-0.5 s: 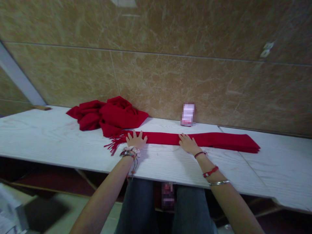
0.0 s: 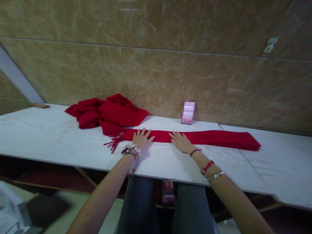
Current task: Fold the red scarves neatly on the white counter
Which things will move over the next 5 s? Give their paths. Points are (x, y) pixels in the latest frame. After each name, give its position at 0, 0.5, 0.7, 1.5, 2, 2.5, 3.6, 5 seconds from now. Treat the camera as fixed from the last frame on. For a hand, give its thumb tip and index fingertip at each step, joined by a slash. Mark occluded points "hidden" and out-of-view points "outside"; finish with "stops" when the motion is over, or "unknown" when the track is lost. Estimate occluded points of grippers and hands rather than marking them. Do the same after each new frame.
red fringed folded scarf: (193, 137) (193, 137) (193, 137) (193, 137) (193, 137) (193, 137) (185, 138) (185, 138)
left hand: (153, 137)/(150, 130) (149, 135)/(147, 129) (149, 137)/(147, 130) (121, 142)/(125, 140) (122, 143)/(128, 142) (116, 139)/(123, 138) (108, 139)/(112, 139) (131, 133)/(132, 131)
right hand: (172, 140)/(169, 134) (166, 137)/(165, 130) (156, 143)/(155, 136) (163, 148)/(161, 140) (158, 147)/(157, 139) unknown

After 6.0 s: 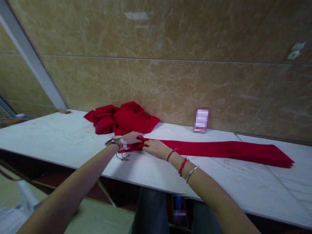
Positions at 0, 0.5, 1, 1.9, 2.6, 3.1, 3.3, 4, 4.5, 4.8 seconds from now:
red fringed folded scarf: (201, 149) (201, 149) (201, 148) (208, 149) (219, 146) (248, 146) (252, 147) (187, 140) (173, 142) (174, 141)
right hand: (145, 151)/(145, 151) (146, 143)/(145, 143) (203, 114)/(198, 106) (197, 125)/(199, 117) (250, 108)/(244, 104) (299, 124)/(295, 120) (291, 139)/(289, 136) (220, 134)/(218, 134) (186, 134)/(185, 134) (194, 132)/(193, 133)

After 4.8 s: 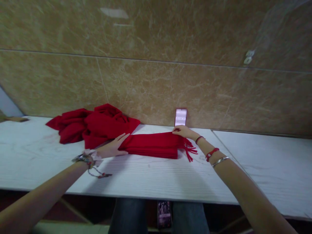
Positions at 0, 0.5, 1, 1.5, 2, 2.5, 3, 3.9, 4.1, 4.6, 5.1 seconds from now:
red fringed folded scarf: (152, 144) (158, 140) (163, 144) (166, 146) (169, 147) (169, 149) (169, 149) (169, 149) (169, 149) (156, 143) (154, 143)
left hand: (127, 152)/(129, 135) (125, 136)/(131, 129) (128, 140)/(137, 132) (127, 147)/(142, 140) (128, 151)/(142, 144) (158, 145)/(161, 139) (153, 147)/(155, 139) (168, 146)/(172, 143) (162, 145)/(167, 142) (179, 155)/(184, 151) (169, 152)/(177, 150)
right hand: (173, 133)/(172, 134) (197, 119)/(197, 122) (202, 133)/(201, 137) (204, 139)/(205, 142) (206, 144)/(207, 147) (166, 147)/(162, 140) (186, 147)/(182, 142) (200, 147)/(196, 145) (204, 147)/(198, 143) (213, 152)/(206, 152) (197, 153)/(193, 153)

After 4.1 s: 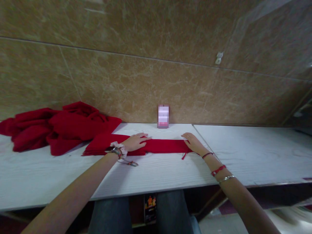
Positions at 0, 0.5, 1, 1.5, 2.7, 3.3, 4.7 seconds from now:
red fringed folded scarf: (149, 146) (136, 141) (134, 141) (132, 141) (130, 141) (133, 141) (135, 143)
left hand: (144, 143)/(150, 140) (162, 151)/(166, 147) (152, 149)/(159, 146) (154, 144)/(155, 145) (148, 148)/(152, 150) (159, 151)/(162, 146) (161, 153)/(163, 150)
right hand: (185, 141)/(180, 138) (192, 145)/(186, 146) (179, 147)/(175, 148) (179, 146)/(176, 146) (183, 145)/(181, 148) (186, 145)/(183, 148) (177, 144)/(174, 137)

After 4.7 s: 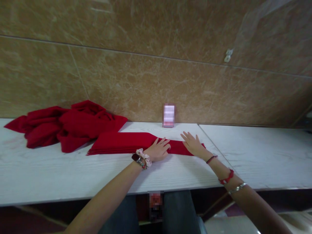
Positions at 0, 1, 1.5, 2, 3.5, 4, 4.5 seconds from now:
red fringed folded scarf: (141, 141) (142, 140) (150, 143) (153, 141) (158, 142) stops
left hand: (167, 152)/(169, 149) (167, 154)/(169, 146) (124, 143)/(127, 135) unknown
right hand: (183, 143)/(179, 136) (180, 143)/(177, 141) (184, 143)/(183, 144) (186, 127)/(186, 130) (174, 132)/(171, 131) (174, 131)/(171, 124) (175, 130)/(173, 123)

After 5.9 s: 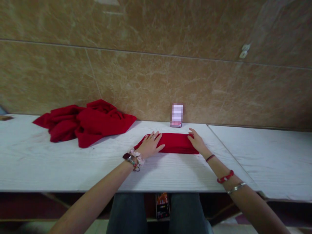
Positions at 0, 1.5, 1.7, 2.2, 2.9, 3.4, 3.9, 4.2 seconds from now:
red fringed folded scarf: (172, 143) (168, 142) (168, 142) (165, 142) (164, 141) (165, 138) (166, 138) (169, 137)
left hand: (164, 145)/(162, 135) (161, 144)/(165, 138) (160, 144)/(164, 138) (157, 152)/(158, 135) (149, 149)/(160, 140) (152, 148)/(161, 137) (157, 146)/(162, 137) (163, 144)/(166, 134)
right hand: (188, 136)/(187, 128) (184, 136)/(182, 130) (186, 135)/(183, 130) (175, 142)/(173, 135) (182, 152)/(173, 138) (182, 145)/(172, 135) (184, 134)/(184, 129) (184, 130)/(182, 124)

